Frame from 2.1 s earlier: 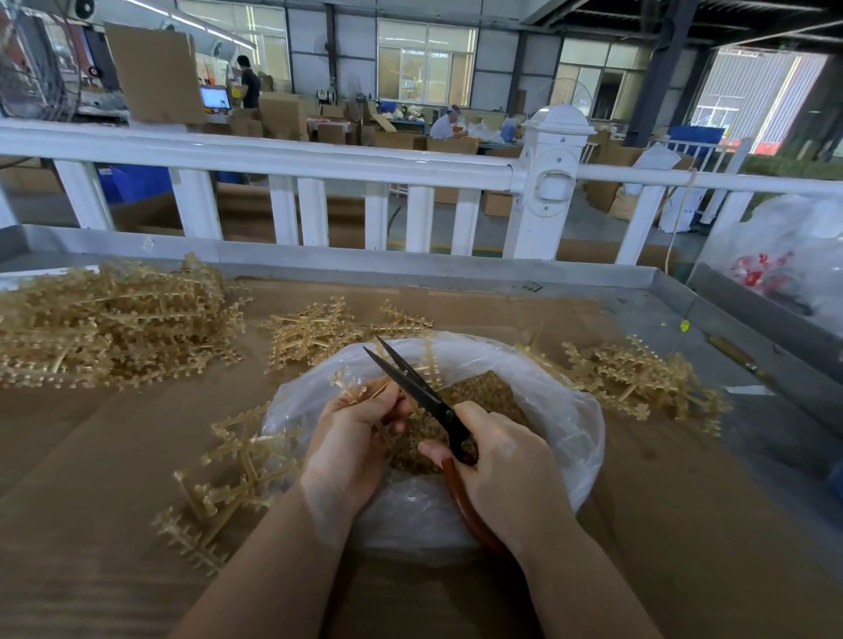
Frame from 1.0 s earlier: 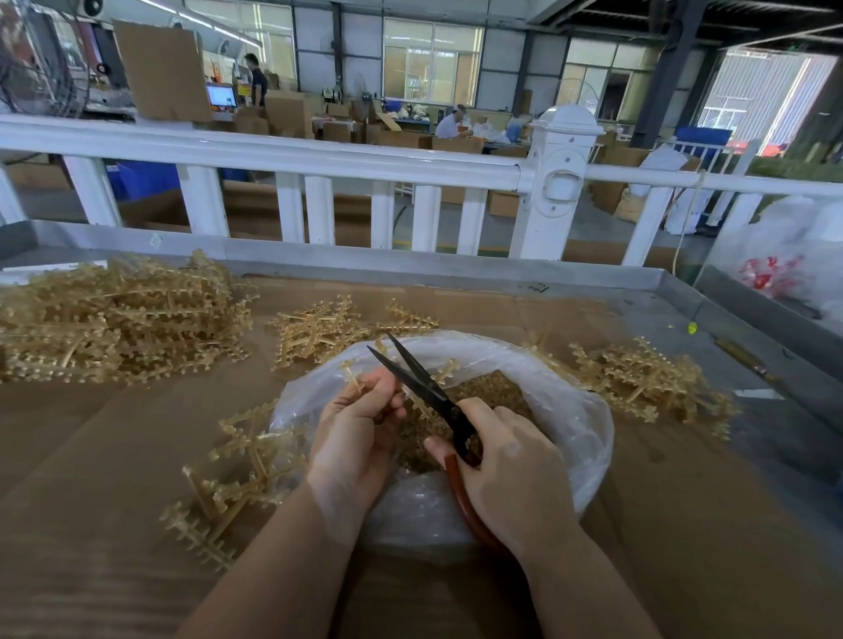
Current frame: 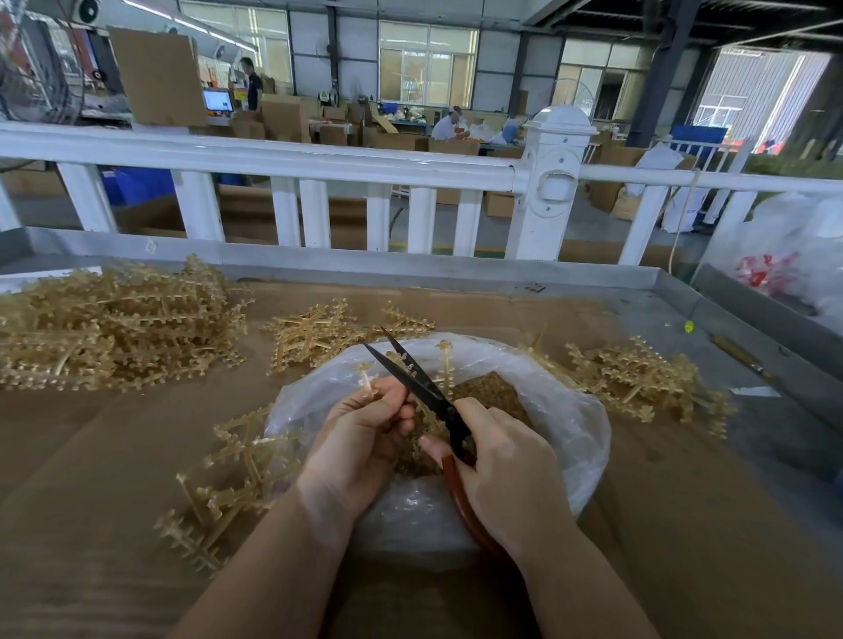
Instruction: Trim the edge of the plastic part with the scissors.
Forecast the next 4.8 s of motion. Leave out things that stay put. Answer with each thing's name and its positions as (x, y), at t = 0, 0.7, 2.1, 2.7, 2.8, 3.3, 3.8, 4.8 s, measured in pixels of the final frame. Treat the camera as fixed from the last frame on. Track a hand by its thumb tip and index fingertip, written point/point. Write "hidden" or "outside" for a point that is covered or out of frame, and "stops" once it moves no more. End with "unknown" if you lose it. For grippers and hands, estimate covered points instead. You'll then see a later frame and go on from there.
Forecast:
translucent amber plastic sprue: (410, 379) (413, 381) (416, 377) (413, 377) (412, 374) (403, 371) (396, 361) (402, 358)
left hand: (407, 398)/(414, 388) (409, 394)/(416, 387) (393, 378)/(384, 361) (385, 384)/(376, 369) (390, 385)/(390, 366) (383, 383)/(372, 355) (374, 385)/(361, 355) (393, 398)/(371, 352)
right hand: (422, 433)/(445, 424) (415, 425)/(443, 410) (429, 430)/(447, 410) (423, 436)/(444, 415) (422, 437)/(443, 416) (420, 441)/(442, 417) (417, 451)/(437, 418) (419, 448)/(438, 419)

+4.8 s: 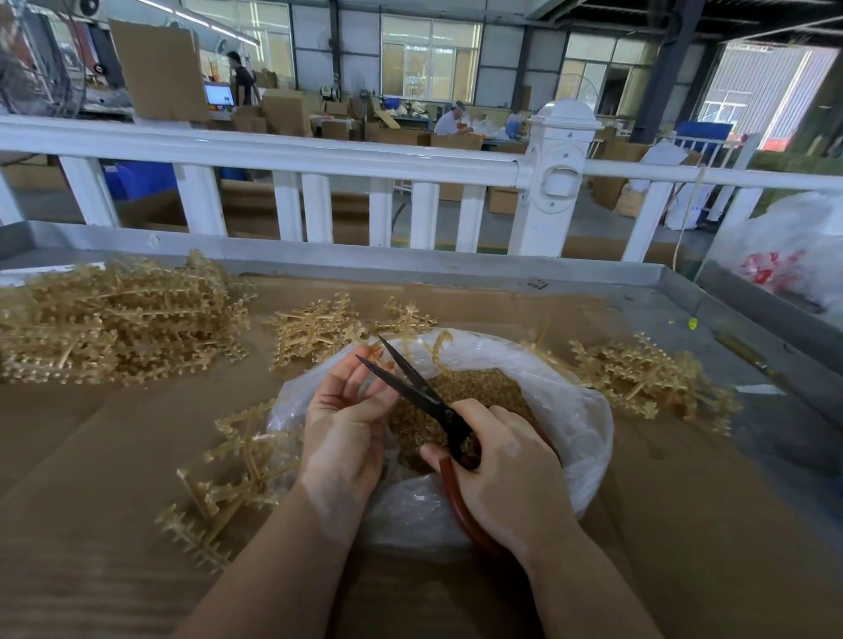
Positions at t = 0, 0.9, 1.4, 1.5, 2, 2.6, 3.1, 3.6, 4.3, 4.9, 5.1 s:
translucent amber plastic sprue: (406, 353) (416, 360) (421, 358) (421, 358) (421, 358) (416, 357) (425, 359) (426, 358) (427, 358) (421, 383) (422, 390)
left hand: (396, 394)/(375, 347) (409, 399)/(388, 349) (415, 401)/(393, 356) (414, 402)/(381, 361) (399, 387)/(376, 361) (395, 384)/(390, 364) (408, 391)/(403, 366) (408, 392)/(406, 362) (409, 390)/(400, 362) (405, 379)/(408, 374) (398, 379)/(408, 374)
right hand: (422, 444)/(441, 415) (425, 441)/(441, 419) (423, 439)/(445, 421) (422, 439)/(446, 421) (422, 437)/(445, 415) (428, 435)/(453, 420) (428, 434)/(453, 427) (427, 436)/(451, 424) (422, 436)/(448, 425) (431, 431)/(451, 415) (428, 434)/(448, 417)

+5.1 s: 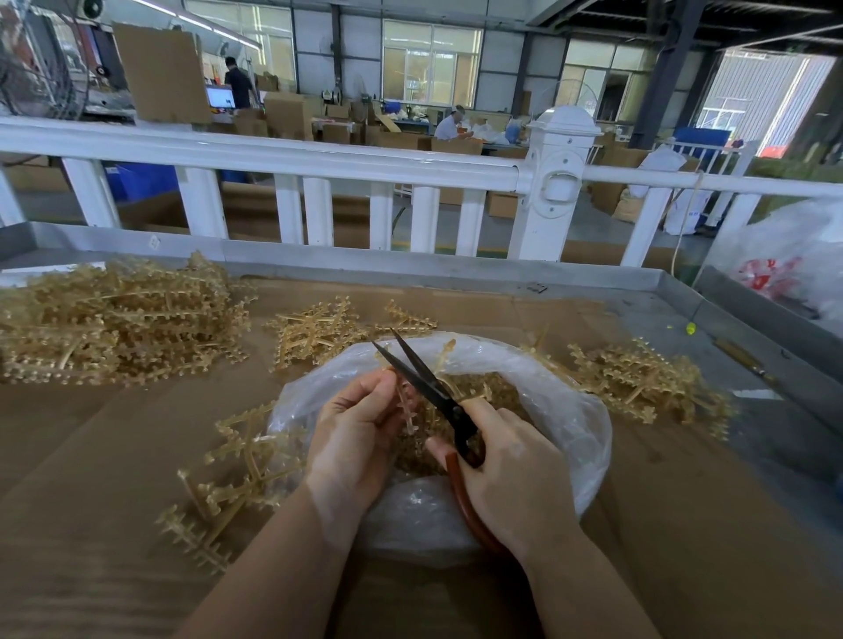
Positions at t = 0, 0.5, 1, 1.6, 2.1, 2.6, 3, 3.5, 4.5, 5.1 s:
translucent amber plastic sprue: (421, 393) (424, 395) (437, 385) (443, 384) (446, 384) (439, 389) (439, 390) (431, 396) stops
left hand: (399, 381)/(408, 377) (395, 383)/(402, 372) (404, 391)/(409, 380) (412, 396)/(421, 383) (415, 398)/(423, 387) (401, 384)/(404, 378) (405, 385)/(408, 380) (396, 377)/(401, 365) (392, 377)/(394, 366) (389, 381)/(370, 366)

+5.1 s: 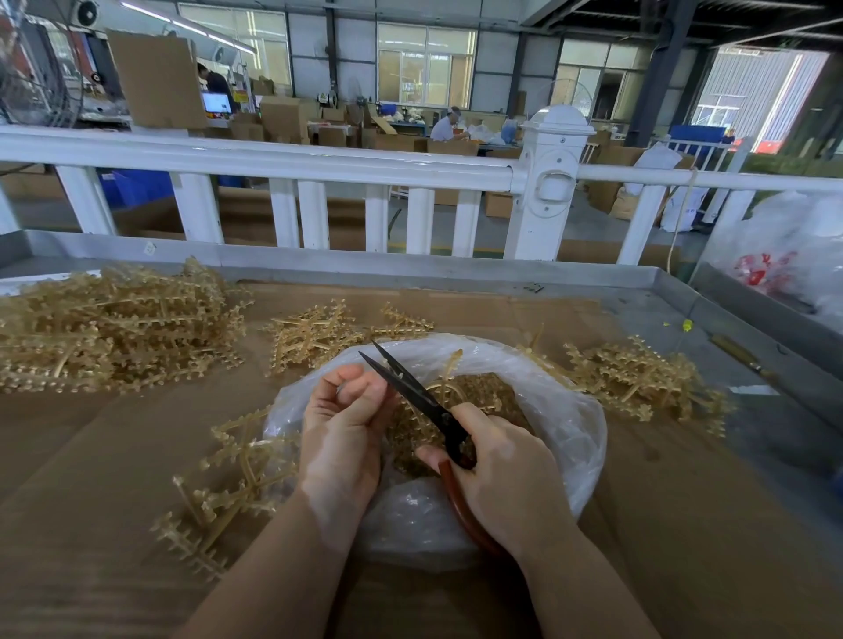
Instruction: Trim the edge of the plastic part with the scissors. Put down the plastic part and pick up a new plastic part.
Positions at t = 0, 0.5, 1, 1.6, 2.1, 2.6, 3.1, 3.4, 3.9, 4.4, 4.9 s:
black scissors with red-brown handles: (447, 423) (447, 424) (447, 425) (446, 426) (445, 425) (456, 419) (481, 391) (475, 393) (468, 400) stops
translucent amber plastic sprue: (427, 397) (430, 395) (429, 399) (429, 402) (428, 402) (419, 401) (376, 399) hidden hidden hidden hidden
left hand: (384, 383)/(364, 369) (388, 381)/(382, 371) (387, 386)/(381, 371) (385, 390)/(382, 372) (386, 389)/(380, 373) (389, 383)/(389, 362) (316, 344)/(321, 339) (277, 355)/(284, 357) (304, 357)/(316, 347) (337, 365)/(347, 354) (328, 343)/(331, 338)
right hand: (415, 444)/(438, 428) (414, 447)/(436, 429) (412, 445)/(439, 436) (415, 446)/(439, 429) (412, 444)/(440, 432) (422, 433)/(447, 417) (455, 400)/(473, 404) (448, 406)/(470, 409) (439, 414)/(458, 399) (435, 416)/(457, 402) (433, 417)/(458, 406)

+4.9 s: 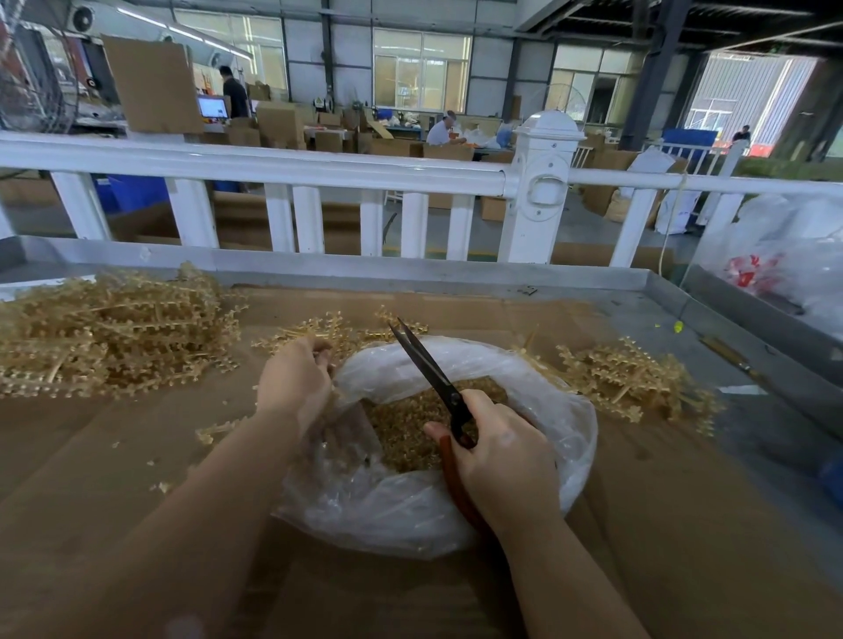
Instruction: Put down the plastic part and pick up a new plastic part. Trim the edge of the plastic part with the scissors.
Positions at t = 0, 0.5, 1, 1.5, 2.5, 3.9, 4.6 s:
black scissors with red-brown handles: (456, 406) (455, 405) (455, 406) (455, 406) (456, 406) (460, 402) (470, 395)
translucent amber plastic sprue: hidden hidden (315, 351) (325, 339) (301, 313) (346, 344) (395, 378)
left hand: (322, 347)/(325, 341) (340, 365)/(340, 357) (328, 371)/(334, 351) (335, 355)/(337, 353) (310, 288)/(310, 296) (380, 343)/(377, 321) (382, 386)/(376, 358)

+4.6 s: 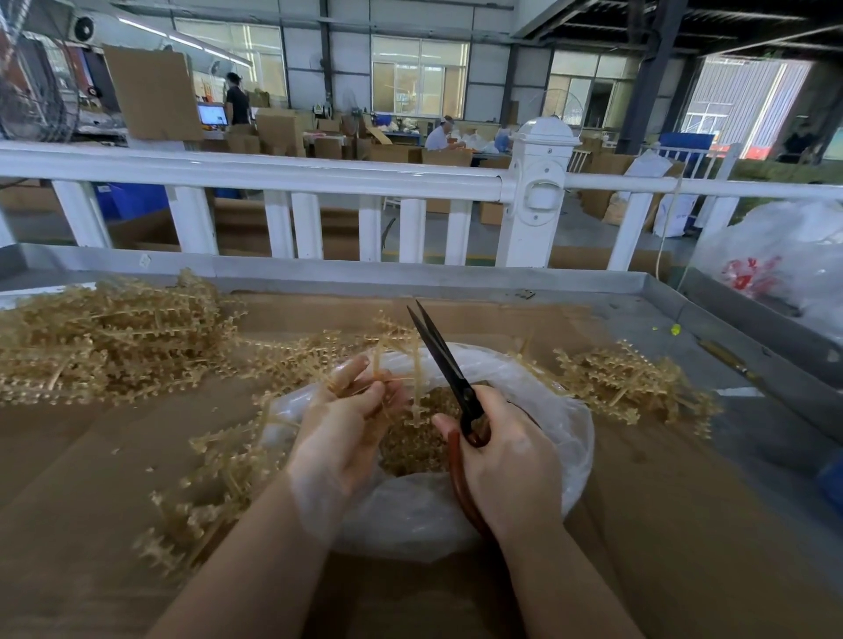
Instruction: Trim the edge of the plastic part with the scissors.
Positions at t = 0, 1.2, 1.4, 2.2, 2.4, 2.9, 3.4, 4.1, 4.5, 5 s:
black scissors with red-brown handles: (468, 399) (466, 403) (463, 405) (449, 413) (449, 413) (448, 413) (447, 414) (436, 427) stops
translucent amber plastic sprue: (393, 382) (394, 389) (379, 375) (363, 373) (360, 372) (360, 373) (361, 373) (340, 369) (342, 369) (352, 367)
left hand: (380, 391)/(374, 363) (397, 397)/(392, 387) (387, 394)/(371, 380) (392, 399)/(373, 367) (388, 393)/(367, 369) (386, 392)/(369, 370) (389, 389)/(363, 371) (376, 392)/(345, 377) (375, 396)/(344, 377) (384, 400)/(360, 375)
right hand: (434, 414)/(456, 402) (441, 418)/(450, 394) (431, 421)/(450, 399) (420, 432)/(439, 409) (418, 433)/(437, 407) (420, 434)/(438, 410) (418, 436)/(438, 406) (411, 450)/(430, 415) (410, 451)/(428, 416) (408, 443)/(429, 425)

